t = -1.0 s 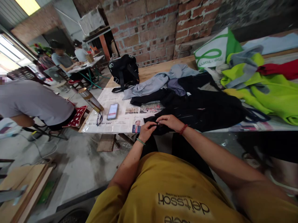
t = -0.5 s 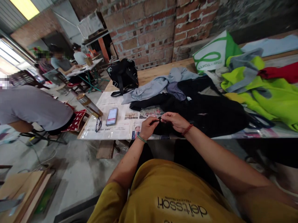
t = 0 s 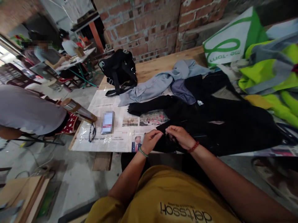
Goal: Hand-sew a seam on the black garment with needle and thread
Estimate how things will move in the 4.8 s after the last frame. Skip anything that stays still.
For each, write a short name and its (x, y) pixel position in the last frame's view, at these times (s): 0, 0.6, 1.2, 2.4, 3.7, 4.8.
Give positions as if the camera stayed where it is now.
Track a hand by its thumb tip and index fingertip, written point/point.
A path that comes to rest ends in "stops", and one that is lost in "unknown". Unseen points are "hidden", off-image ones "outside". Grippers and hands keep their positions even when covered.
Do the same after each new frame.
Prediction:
sewing needle with white thread: (166, 133) (167, 133) (167, 133) (160, 139) stops
left hand: (161, 133)/(162, 134) (165, 146)/(167, 140) (161, 149)/(162, 143) (159, 144)/(158, 142) (158, 141)/(158, 140) (157, 146)/(157, 145)
right hand: (165, 130)/(167, 134) (167, 128)/(169, 133) (168, 129)/(169, 133) (160, 135)/(161, 141) stops

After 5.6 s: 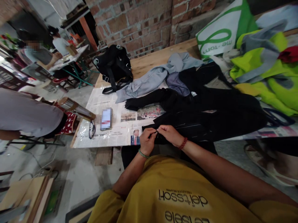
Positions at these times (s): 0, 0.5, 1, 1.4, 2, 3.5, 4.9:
right hand: (157, 129)/(164, 133) (157, 127)/(159, 131) (157, 127)/(161, 131) (156, 130)/(159, 135) (165, 136)/(160, 132) (160, 132)/(158, 133) (160, 133)/(158, 133)

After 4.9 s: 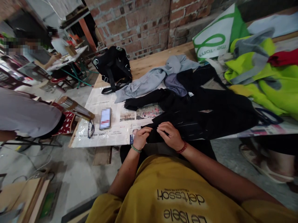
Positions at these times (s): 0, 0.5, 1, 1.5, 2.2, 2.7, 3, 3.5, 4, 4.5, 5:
sewing needle with white thread: hidden hidden hidden hidden hidden hidden hidden (154, 121) (155, 111) (154, 108) (216, 115)
left hand: (150, 132)/(152, 132) (153, 133)/(154, 129) (152, 133)/(154, 132) (152, 132)/(154, 133) (152, 131)/(152, 130) (152, 130)/(153, 132) (152, 130)/(153, 132) (151, 130)/(152, 131) (152, 129)/(150, 123) stops
right hand: (159, 131)/(157, 131) (158, 131)/(156, 132) (157, 130)/(156, 132) (156, 127)/(156, 129) (156, 125)/(157, 129) (154, 126)/(154, 130) (154, 126)/(154, 129) (155, 116)/(156, 120) (156, 105)/(159, 105) (154, 101)/(155, 99) (223, 114)/(217, 112)

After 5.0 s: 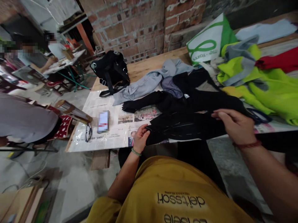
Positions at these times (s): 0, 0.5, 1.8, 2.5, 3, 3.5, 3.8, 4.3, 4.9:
black garment: (198, 110) (202, 112) (205, 110) (203, 111) (201, 111) (202, 111) stops
sewing needle with white thread: (211, 116) (202, 124) hidden hidden hidden hidden hidden hidden hidden
blue-handled scissors: (258, 115) (258, 115) (253, 117) (268, 133) (283, 150) (220, 159) (229, 157) (223, 154) (221, 151)
left hand: (149, 131)/(147, 125) (146, 129)/(142, 123) (140, 130)/(137, 124) (192, 128)/(191, 127) (187, 126)/(187, 127) (183, 129)/(185, 131) (193, 143)/(189, 146) (191, 116)/(193, 117) (190, 116)/(191, 118)
right hand: (217, 114)/(211, 113) (204, 126)/(200, 124) (251, 116)/(248, 111) unknown

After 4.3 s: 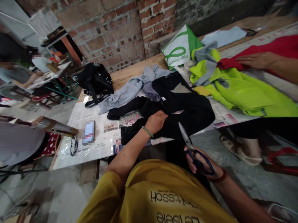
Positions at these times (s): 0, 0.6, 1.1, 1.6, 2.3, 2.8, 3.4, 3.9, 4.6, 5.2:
blue-handled scissors: (191, 149) (189, 147) (182, 143) (183, 144) (173, 137) (169, 133) (166, 129) (190, 122) (219, 113) (222, 116)
left hand: (165, 118)/(168, 118) (165, 118)/(167, 119) (162, 114)/(163, 116) (167, 117)/(166, 119) (159, 114)/(159, 116) (157, 114)/(158, 116) (157, 115)/(157, 117) (154, 158)/(155, 160) (144, 155)/(146, 156) (130, 130)/(127, 132)
right hand: (195, 154)/(185, 149) (196, 150)/(183, 148) (188, 144)/(175, 146) (190, 147)/(177, 148) (178, 139)/(167, 141) (172, 133)/(163, 135) (169, 131)/(161, 132) unknown

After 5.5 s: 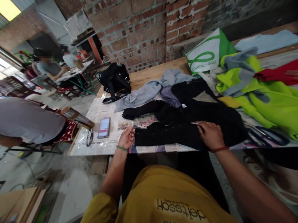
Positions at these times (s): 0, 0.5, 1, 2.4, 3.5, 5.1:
sewing needle with white thread: (134, 129) (121, 134) (121, 132) hidden (126, 137) (61, 175)
left hand: (133, 127)/(132, 128) (120, 132)/(120, 132) (120, 131)/(121, 129) (143, 140)/(145, 141) (126, 140)/(128, 138) (67, 177)/(67, 176)
right hand: (198, 127)/(196, 125) (198, 126)/(196, 125) (198, 129)/(199, 129) (190, 139)/(188, 131) (194, 125)/(192, 122) (171, 136)/(170, 131)

